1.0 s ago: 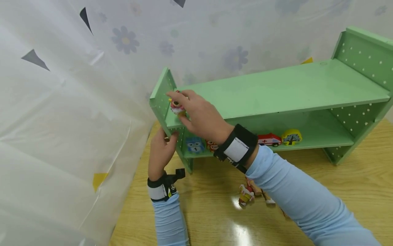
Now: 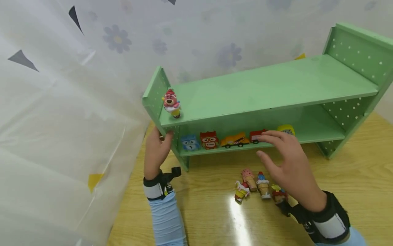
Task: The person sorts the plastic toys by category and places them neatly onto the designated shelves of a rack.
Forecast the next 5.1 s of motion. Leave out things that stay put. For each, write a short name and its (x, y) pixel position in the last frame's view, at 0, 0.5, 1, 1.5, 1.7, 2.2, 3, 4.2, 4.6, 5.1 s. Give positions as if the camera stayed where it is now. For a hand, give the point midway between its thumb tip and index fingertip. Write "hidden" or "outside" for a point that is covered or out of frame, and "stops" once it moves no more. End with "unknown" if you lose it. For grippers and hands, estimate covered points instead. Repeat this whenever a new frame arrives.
white strawberry-topped ice cream toy: (241, 192) (241, 192) (240, 194) (237, 198) (237, 198) (236, 200) (239, 200) (239, 198) (239, 198) (236, 191)
right hand: (259, 147) (247, 179) (241, 191) (238, 193) (237, 194) (237, 194) (232, 205) (232, 203) (233, 205) (231, 191)

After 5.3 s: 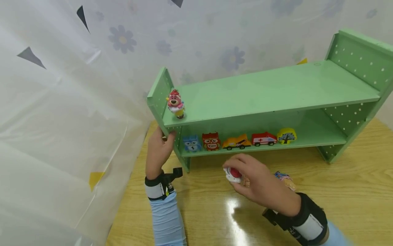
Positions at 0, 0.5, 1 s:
white strawberry-topped ice cream toy: (234, 175) (219, 133) hidden
right hand: (229, 176) (213, 137) unknown

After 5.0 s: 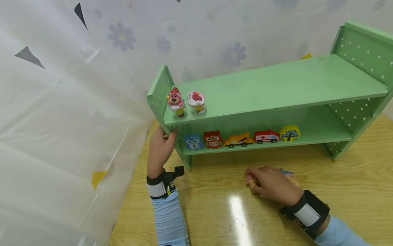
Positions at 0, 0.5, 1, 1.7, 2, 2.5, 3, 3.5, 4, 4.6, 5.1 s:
pink pig swirl ice cream cone toy: (251, 182) (251, 183) (251, 183) (245, 174) (239, 153) (237, 114) (230, 98) (215, 95) stops
right hand: (249, 181) (249, 184) (250, 187) (242, 180) (239, 161) (235, 122) (227, 96) (213, 92) (217, 91) (282, 107) (296, 147)

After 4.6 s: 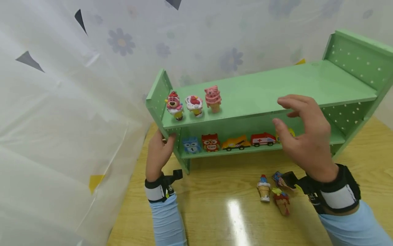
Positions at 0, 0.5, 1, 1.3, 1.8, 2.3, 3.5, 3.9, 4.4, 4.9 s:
blue monster ice cream toy with red hat: (263, 189) (263, 189) (263, 189) (264, 189) (261, 186) (260, 186) (264, 169) (264, 145) (255, 119) (242, 103)
right hand: (277, 110) (291, 148) (268, 174) (261, 187) (259, 189) (258, 189) (260, 175) (260, 152) (255, 119) (241, 102)

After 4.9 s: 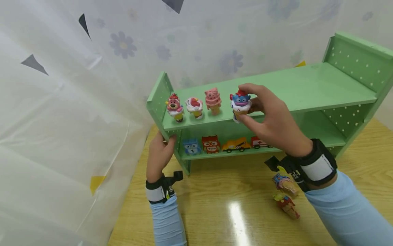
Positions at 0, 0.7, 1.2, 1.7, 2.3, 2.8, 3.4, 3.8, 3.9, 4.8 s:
blue monster ice cream toy with red hat: (241, 105) (233, 99) stops
blue Stitch ice cream cone toy: (285, 184) (285, 184) (285, 184) (285, 184) (285, 184) (285, 184) (285, 182) (286, 182) (285, 182) (293, 184)
right hand: (240, 104) (233, 96) (235, 94) (244, 94) (309, 119) (301, 168) (287, 177) (283, 179) (283, 179) (289, 180)

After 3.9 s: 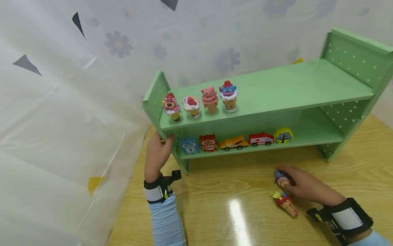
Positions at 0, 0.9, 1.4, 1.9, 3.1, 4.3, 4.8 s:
blue Stitch ice cream cone toy: (282, 180) (291, 181) (291, 168) (289, 133) (263, 92) (251, 93) (250, 94)
right hand: (281, 177) (287, 178) (286, 166) (286, 131) (260, 90) (252, 95) (274, 99)

